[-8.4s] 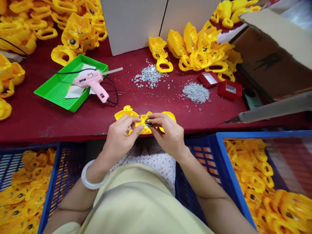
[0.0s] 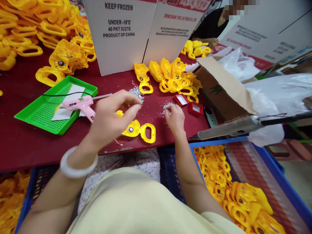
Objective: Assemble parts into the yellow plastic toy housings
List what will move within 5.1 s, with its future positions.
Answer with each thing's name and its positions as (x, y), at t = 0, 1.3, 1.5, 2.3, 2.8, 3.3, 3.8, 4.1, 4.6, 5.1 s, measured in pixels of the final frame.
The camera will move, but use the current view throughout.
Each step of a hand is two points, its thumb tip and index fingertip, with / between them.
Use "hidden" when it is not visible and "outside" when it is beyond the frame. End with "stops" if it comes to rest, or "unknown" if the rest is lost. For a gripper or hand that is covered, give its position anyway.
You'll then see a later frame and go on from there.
grey electric screwdriver: (227, 128) (228, 131) (224, 130) (204, 149) (164, 153) (167, 151) (161, 145) (152, 129) (144, 117) (137, 108)
left hand: (139, 103)/(142, 103) (142, 104)/(145, 104) (145, 106)/(147, 105) (149, 147)/(146, 148) (145, 150)/(140, 152) (144, 148)/(142, 150) (142, 146)/(141, 144) (136, 139)/(139, 137) (134, 136)/(137, 133) (134, 135)/(139, 134)
right hand: (168, 110)/(166, 110) (213, 132)/(208, 126) (207, 131)/(203, 126) (206, 142)/(203, 136) (184, 147)/(184, 145) (186, 152)/(184, 142) (183, 147)/(179, 137) (167, 119)/(165, 116) (149, 112)/(150, 110) (140, 108)/(142, 108)

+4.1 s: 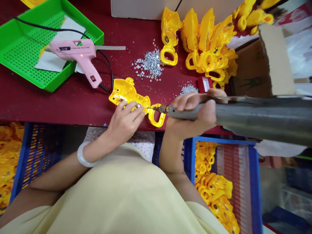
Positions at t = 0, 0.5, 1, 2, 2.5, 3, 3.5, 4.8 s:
grey electric screwdriver: (239, 116) (212, 90) (203, 67) (294, 155) (270, 168) hidden hidden (209, 109)
left hand: (143, 118)/(146, 116) (140, 114)/(145, 111) (141, 113)/(146, 112) (144, 71)/(144, 76) (147, 127)/(146, 127) (147, 127)/(143, 128) (147, 128)/(144, 128) (138, 111)/(148, 97)
right hand: (210, 101)/(211, 96) (178, 85)/(178, 82) (167, 75)/(167, 77) (217, 129)/(226, 122) (252, 155)/(264, 137) (244, 165)/(249, 145) (236, 166)/(243, 148) (177, 104)/(179, 96)

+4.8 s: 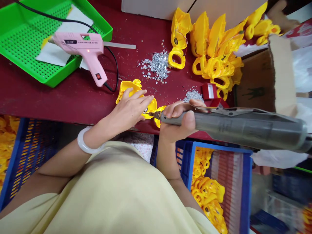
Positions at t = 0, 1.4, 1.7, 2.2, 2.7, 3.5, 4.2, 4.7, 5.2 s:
yellow plastic toy housing half: (143, 104) (144, 106) (144, 106) (146, 108) (139, 113) stops
grey electric screwdriver: (232, 125) (246, 156) (253, 155) (287, 158) stops
small round speaker: (145, 109) (145, 109) (145, 109) (146, 110) (137, 111) stops
small wired circuit board: (128, 105) (128, 105) (128, 105) (128, 105) (129, 97) (131, 95) (132, 98) (132, 98) (136, 93)
right hand: (189, 113)/(191, 104) (227, 143)/(235, 138) (228, 150)/(248, 146) (174, 122)/(174, 116) (156, 120)/(153, 120) (135, 96)/(133, 96) (136, 98)/(135, 99) (136, 99)/(134, 99) (140, 98)/(137, 98)

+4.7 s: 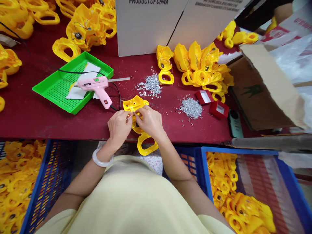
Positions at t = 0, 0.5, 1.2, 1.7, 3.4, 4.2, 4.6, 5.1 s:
yellow plastic toy housing half: (139, 124) (140, 125) (140, 125) (141, 126) (145, 125) stops
grey electric screwdriver: (269, 143) (269, 143) (269, 143) (269, 143) (272, 135) (263, 112) (258, 149) (254, 153)
small wired circuit board: (134, 114) (135, 110) (137, 110) (139, 111) (146, 109) stops
left hand: (129, 115)/(131, 114) (131, 107)/(134, 105) (135, 110)/(135, 113) (135, 110)/(136, 110) (143, 113)/(148, 111) (144, 126)/(147, 122) (167, 140)/(167, 136) (162, 137)/(161, 140)
right hand: (137, 114)/(135, 114) (140, 113)/(138, 113) (142, 110)/(142, 112) (141, 114)/(139, 114) (243, 129)/(244, 124) (227, 103)/(225, 100) (270, 151)/(262, 136) (258, 148)/(253, 137)

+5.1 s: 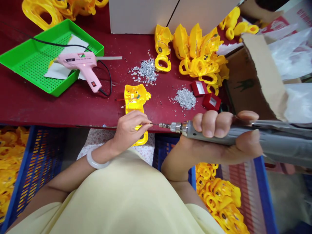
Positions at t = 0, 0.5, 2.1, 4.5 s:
grey electric screwdriver: (244, 136) (236, 127) (207, 77) (193, 69)
left hand: (152, 124)/(151, 126) (143, 109)/(138, 97) (138, 99)/(135, 105) (138, 98)/(136, 104)
right hand: (251, 130)/(248, 118) (233, 122)/(234, 107) (169, 68)/(164, 74) (156, 69)/(158, 68)

